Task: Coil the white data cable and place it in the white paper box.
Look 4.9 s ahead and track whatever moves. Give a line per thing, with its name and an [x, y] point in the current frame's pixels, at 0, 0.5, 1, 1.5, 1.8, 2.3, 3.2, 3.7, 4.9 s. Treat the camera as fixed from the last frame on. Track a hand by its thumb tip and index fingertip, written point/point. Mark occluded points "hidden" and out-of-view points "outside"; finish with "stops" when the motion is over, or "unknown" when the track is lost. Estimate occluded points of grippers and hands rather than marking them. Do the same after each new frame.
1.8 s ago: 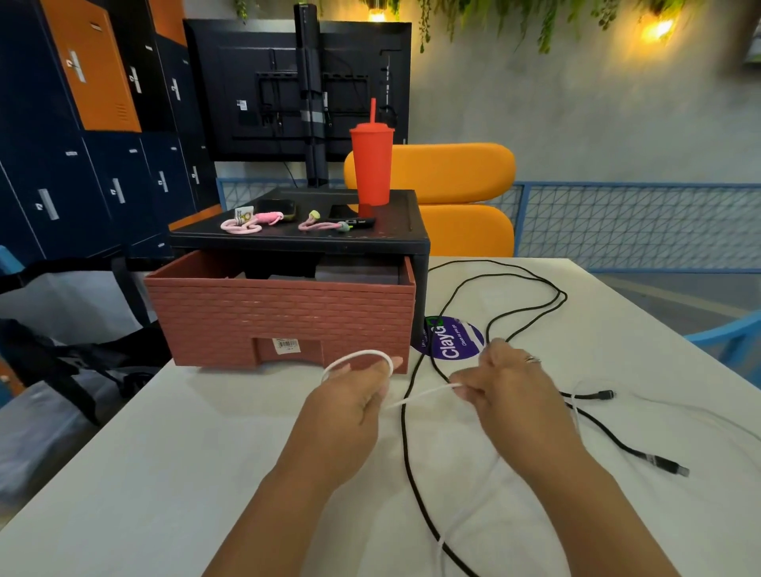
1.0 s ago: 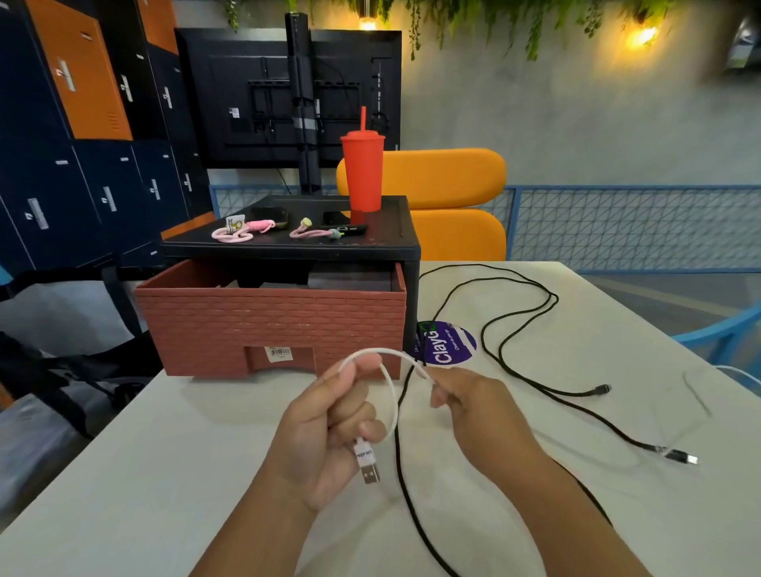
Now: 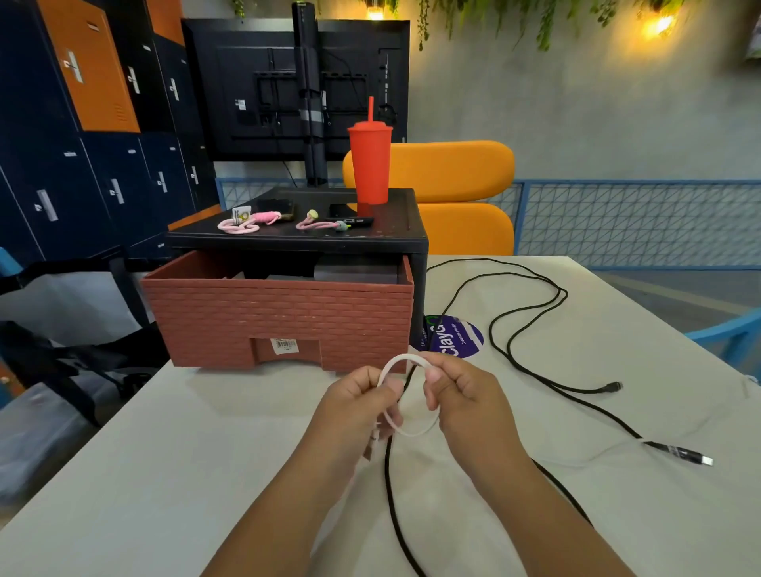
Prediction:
white data cable: [408, 387] [411, 389] [404, 385] [412, 390] [394, 397] [345, 364] [405, 388] [404, 400] [362, 378]
left hand: [399, 379]/[395, 401] [373, 367]/[389, 389] [383, 365]/[399, 369] [392, 385]/[400, 405] [381, 365]/[409, 392] [316, 337]/[343, 320] [395, 365]/[392, 406] [388, 364]/[400, 391] [350, 347]/[361, 319]
right hand: [424, 361]/[401, 356] [434, 363]/[408, 373] [426, 367]/[413, 388] [435, 362]/[421, 379] [409, 377]/[395, 396] [412, 407]/[409, 422] [406, 384]/[406, 403] [412, 372]/[428, 412] [383, 435]/[393, 453]

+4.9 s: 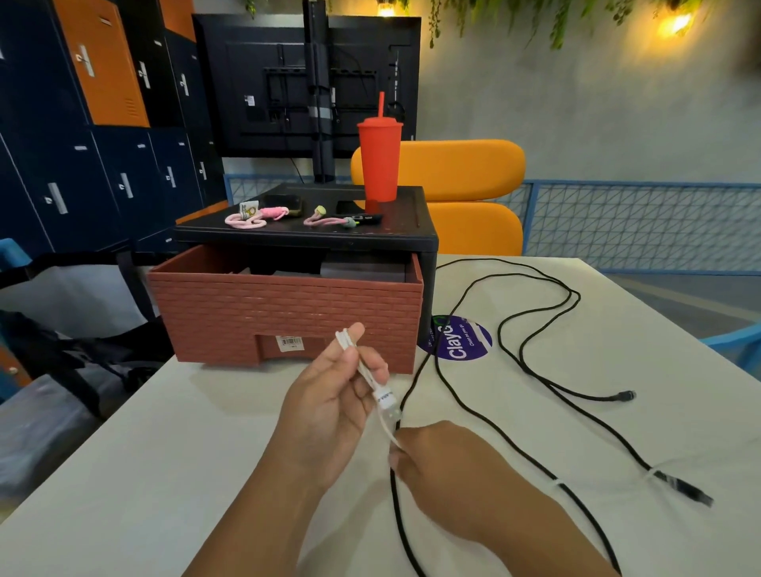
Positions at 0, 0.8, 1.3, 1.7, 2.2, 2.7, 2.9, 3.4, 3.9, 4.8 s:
white data cable: [369, 378] [425, 414] [412, 405] [398, 389] [360, 360] [377, 366] [417, 388] [428, 424] [419, 411] [380, 370]
left hand: [357, 347]/[368, 318] [421, 366]/[437, 401] [398, 352]/[390, 403] [375, 351]/[404, 365] [335, 338]/[366, 322] [391, 371]/[412, 354] [420, 378]/[435, 404] [412, 372]/[394, 419] [398, 360]/[409, 401] [345, 341]/[384, 338]
right hand: [389, 438]/[399, 456] [427, 360]/[415, 400] [432, 373]/[440, 407] [439, 361]/[447, 407] [394, 424]/[431, 456] [390, 417]/[405, 424] [429, 373]/[437, 394] [427, 374]/[439, 416] [431, 371]/[416, 395] [455, 357]/[448, 373]

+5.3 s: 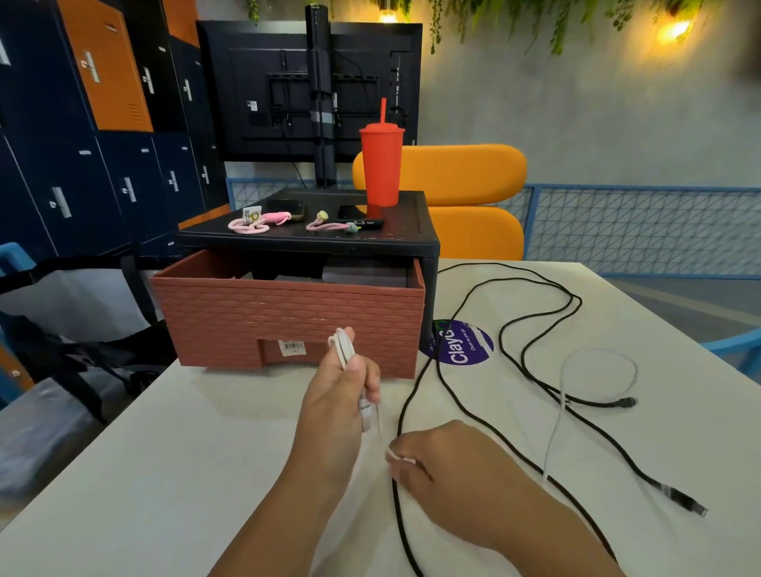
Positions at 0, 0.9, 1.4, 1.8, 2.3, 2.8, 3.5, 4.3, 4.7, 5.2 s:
white data cable: [352, 366] [427, 419] [419, 406] [409, 399] [314, 354] [301, 353] [378, 372] [417, 413] stops
left hand: [355, 350]/[368, 322] [410, 378]/[411, 436] [395, 359]/[387, 428] [368, 348]/[365, 408] [259, 328]/[271, 376] [251, 331]/[301, 311] [392, 372]/[408, 401] [392, 351]/[401, 407] [401, 361]/[421, 399] [393, 361]/[399, 399]
right hand: [386, 450]/[405, 470] [432, 391]/[418, 399] [433, 382]/[419, 409] [436, 376]/[443, 414] [494, 344]/[481, 351] [430, 459]/[435, 485] [422, 471]/[428, 486] [414, 384]/[404, 388] [418, 377]/[422, 382] [422, 378]/[428, 397]

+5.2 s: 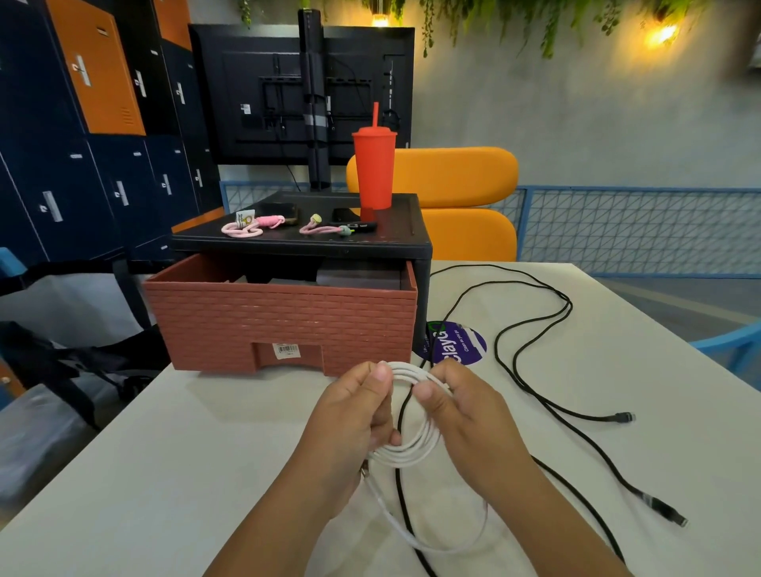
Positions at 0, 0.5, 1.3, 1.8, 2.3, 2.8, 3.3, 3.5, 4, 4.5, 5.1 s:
white data cable: [409, 414] [403, 414] [347, 376] [327, 374] [351, 363] [401, 442] [418, 430] [415, 426] [418, 415] [431, 405] [411, 398]
left hand: [385, 363]/[391, 400] [384, 362]/[382, 394] [305, 341]/[321, 369] [289, 346]/[305, 374] [354, 354]/[365, 374] [407, 386]/[392, 428] [404, 365]/[426, 415] [398, 367]/[423, 412] [415, 400]/[420, 403] [425, 403]/[435, 423] [394, 377]/[409, 395]
right hand: [412, 379]/[419, 398] [454, 353]/[462, 386] [450, 390]/[456, 415] [426, 411]/[428, 432] [383, 529]/[349, 486] [419, 465]/[389, 446] [424, 418]/[398, 401] [399, 393]/[407, 402] [425, 390]/[429, 392] [439, 383]/[431, 382] [432, 360]/[426, 379]

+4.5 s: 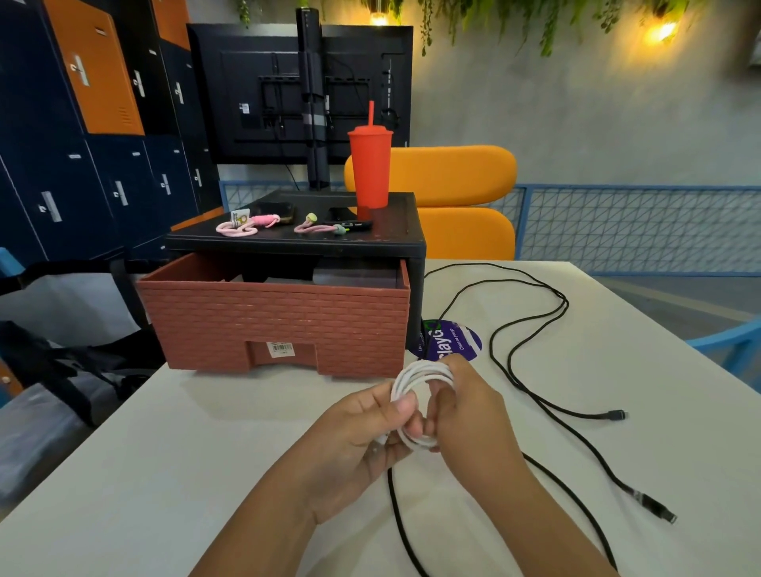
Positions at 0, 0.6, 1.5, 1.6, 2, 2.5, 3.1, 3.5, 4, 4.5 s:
white data cable: [422, 402] [401, 395] [427, 431] [434, 437] [424, 427] [407, 391] [390, 379] [375, 368] [391, 372] [410, 374]
left hand: [415, 400]/[424, 420] [385, 375]/[400, 393] [408, 403]/[414, 422] [423, 401]/[420, 432] [402, 397]/[410, 421] [388, 376]/[411, 391] [373, 362]/[385, 382] [346, 349]/[367, 358] [377, 362]/[399, 367] [395, 379]/[413, 363]
right hand: [431, 381]/[423, 379] [423, 357]/[417, 376] [460, 358]/[457, 364] [452, 359]/[451, 364] [440, 370]/[442, 366] [392, 403]/[403, 374] [396, 427]/[394, 376] [426, 391]/[427, 387] [397, 382]/[399, 375] [418, 389]/[427, 367]

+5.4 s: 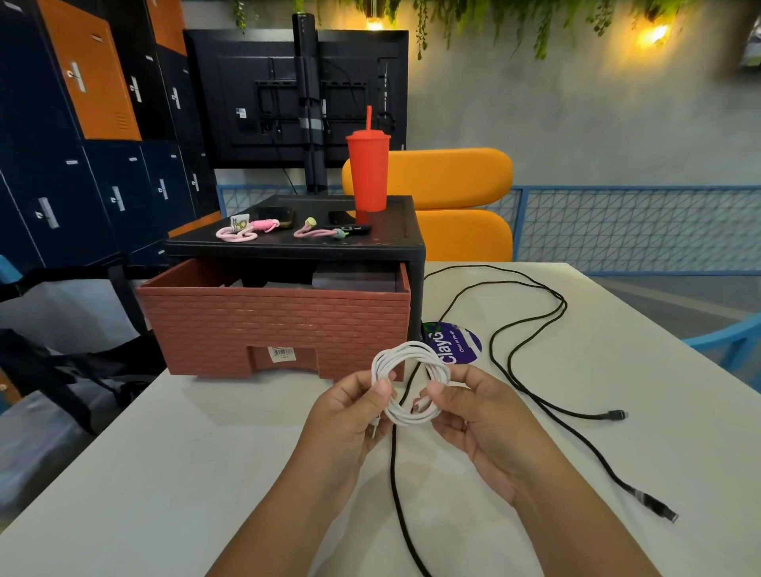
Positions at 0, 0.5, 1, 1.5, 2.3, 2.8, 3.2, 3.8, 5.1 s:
white data cable: [410, 382] [403, 380] [398, 397] [379, 396] [399, 410] [412, 418] [400, 403] [401, 393] [450, 420]
left hand: [392, 381]/[402, 380] [386, 378]/[398, 378] [373, 367]/[390, 377] [362, 367]/[368, 348] [378, 367]/[383, 358] [395, 377]/[406, 383] [382, 365]/[391, 366] [386, 367]/[399, 345] [428, 422]/[437, 401]
right hand: [421, 384]/[418, 372] [428, 381]/[420, 367] [433, 382]/[411, 375] [477, 359]/[462, 369] [437, 371]/[424, 378] [435, 372]/[419, 375] [412, 395]/[386, 389] [373, 426]/[371, 406] [459, 398]/[460, 409]

